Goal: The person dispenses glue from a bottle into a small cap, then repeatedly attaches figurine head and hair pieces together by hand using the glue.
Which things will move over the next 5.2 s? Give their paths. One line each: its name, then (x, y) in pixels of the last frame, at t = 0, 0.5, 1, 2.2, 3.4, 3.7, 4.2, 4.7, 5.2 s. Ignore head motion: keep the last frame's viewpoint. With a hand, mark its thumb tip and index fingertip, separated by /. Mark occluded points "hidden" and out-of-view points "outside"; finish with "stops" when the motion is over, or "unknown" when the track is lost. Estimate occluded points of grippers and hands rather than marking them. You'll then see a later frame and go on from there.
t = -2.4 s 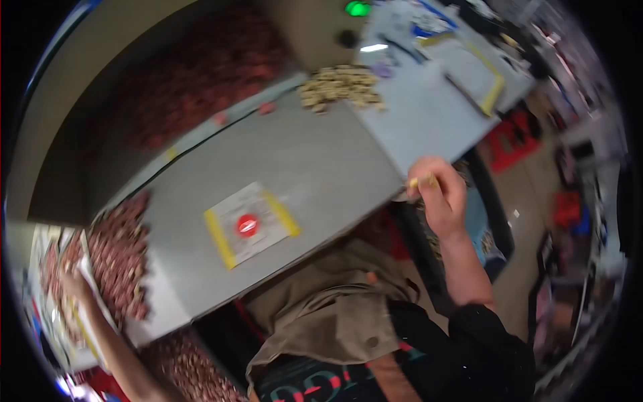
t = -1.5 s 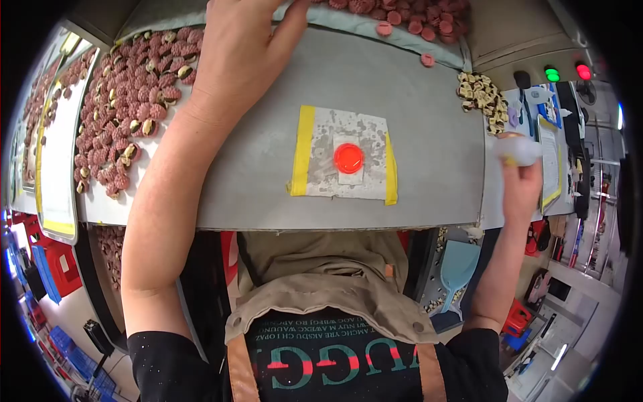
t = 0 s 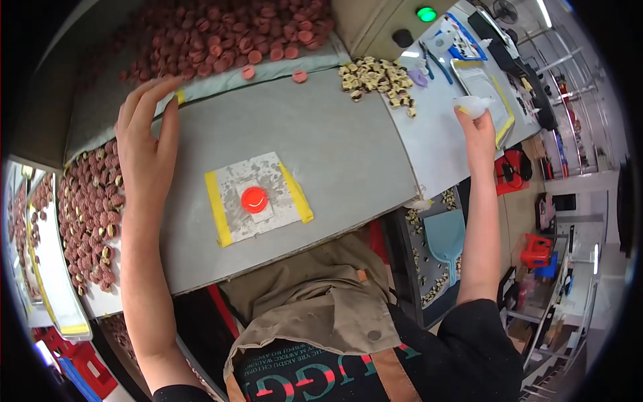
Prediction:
pink figurine hair piece: (248, 72) (248, 72) hidden (215, 207) (217, 215) (219, 214) (227, 219) (272, 234) (278, 233)
cream and black figurine head: hidden hidden hidden (303, 146) (248, 199) (242, 198) (225, 225) (273, 245) (277, 243)
left hand: (169, 103)/(175, 80) (184, 104)/(186, 86) (246, 86)/(242, 70) (201, 220)/(205, 186) (191, 234)/(204, 198) (194, 234)/(207, 200) (213, 240)/(214, 206) (278, 255)/(218, 198) (281, 252)/(246, 206)
right hand: (456, 110)/(460, 104) (458, 120)/(473, 115) (415, 117)/(424, 107) (320, 149)/(308, 135) (267, 203)/(252, 189) (260, 207)/(241, 185) (240, 240)/(224, 218) (269, 253)/(261, 231) (277, 247)/(266, 226)

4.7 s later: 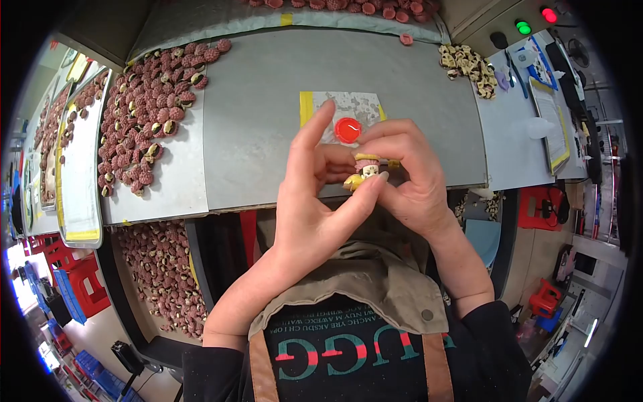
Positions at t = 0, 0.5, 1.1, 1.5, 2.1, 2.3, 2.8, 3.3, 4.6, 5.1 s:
pink figurine hair piece: (367, 164) (369, 167) (137, 97) (251, 132) (338, 159) (364, 172) (371, 178) (372, 188) (371, 175) (361, 168)
cream and black figurine head: (370, 172) (371, 173) (135, 102) (246, 137) (335, 167) (361, 181) (367, 186) (368, 193) (367, 182) (358, 176)
left hand: (373, 183)/(326, 108) (373, 183)/(350, 126) (112, 97)/(142, 82) (218, 135)/(250, 119) (320, 168)/(330, 141) (361, 194)/(358, 155) (368, 201)/(364, 163) (369, 207)/(367, 175) (368, 196)/(365, 162) (359, 190)/(354, 155)
right hand: (357, 182)/(364, 152) (364, 180)/(366, 151) (479, 102)/(471, 87) (478, 106)/(471, 93) (418, 169)/(422, 140) (388, 187)/(393, 152) (392, 192)/(394, 162) (392, 198)/(396, 177) (391, 192)/(397, 164) (383, 189)/(390, 152)

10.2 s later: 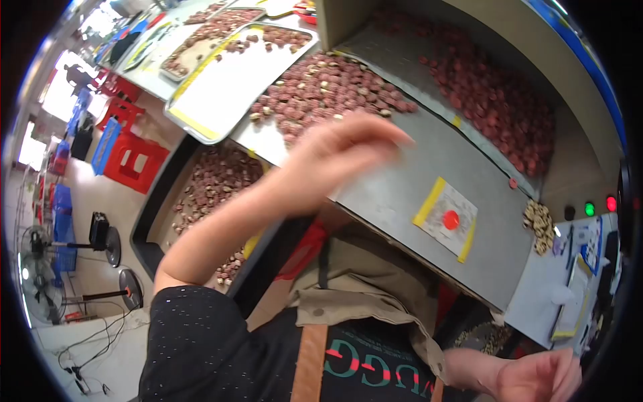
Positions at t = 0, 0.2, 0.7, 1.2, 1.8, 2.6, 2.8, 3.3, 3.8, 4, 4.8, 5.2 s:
left hand: (389, 161)/(407, 148) outside/(504, 390) outside (527, 393)/(529, 386) outside/(532, 399) outside outside (460, 279)/(456, 284) (443, 279)/(446, 285) (440, 280)/(445, 285) (326, 222)/(322, 209) (363, 271)/(374, 261)

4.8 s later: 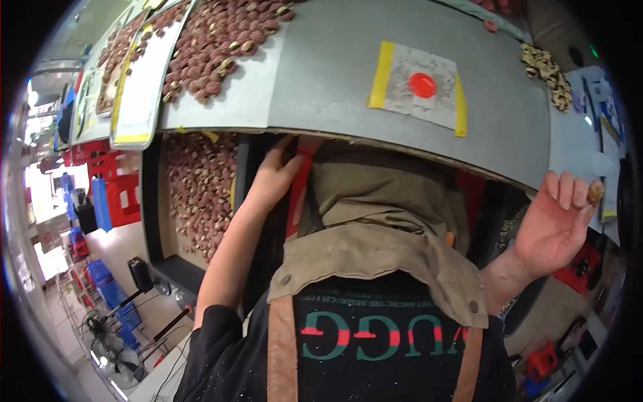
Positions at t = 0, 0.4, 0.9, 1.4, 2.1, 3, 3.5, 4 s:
cream and black figurine head: hidden hidden hidden hidden (504, 72) (499, 70) (420, 81) (416, 80)
left hand: (296, 153)/(289, 142) (333, 192)/(342, 175) (319, 91)/(324, 79) (306, 2)/outside outside (354, 60)/(381, 48) (351, 61)/(373, 48) (360, 62)/(379, 52)

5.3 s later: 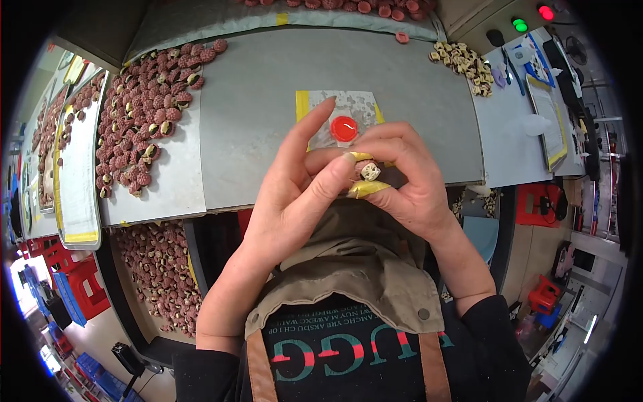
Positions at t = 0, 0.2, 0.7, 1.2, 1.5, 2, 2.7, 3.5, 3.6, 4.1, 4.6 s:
pink figurine hair piece: (363, 168) (370, 169) (376, 169) (354, 164) hidden hidden hidden hidden hidden hidden hidden
cream and black figurine head: (371, 172) (372, 176) (367, 167) (351, 169) hidden hidden hidden hidden hidden hidden hidden
cream and black figurine head: hidden hidden hidden hidden hidden hidden hidden (407, 93) (396, 96) (340, 125) (348, 119)
left hand: (358, 170)/(328, 109) (376, 186)/(340, 115) (364, 155)/(351, 123) (326, 158)/(324, 125) (88, 118)/(87, 109) (253, 1)/outside (245, 15)/outside (278, 127)/(301, 103) (280, 128)/(300, 103) (287, 132)/(303, 109) (284, 127)/(304, 106)
right hand: (355, 195)/(357, 153) (358, 189)/(362, 161) (359, 191)/(364, 151) (370, 176)/(362, 142) (434, 142)/(423, 134) (466, 96)/(462, 85) (439, 100)/(439, 85) (423, 102)/(414, 86) (414, 108)/(404, 90) (365, 135)/(349, 121) (364, 129)/(355, 110)

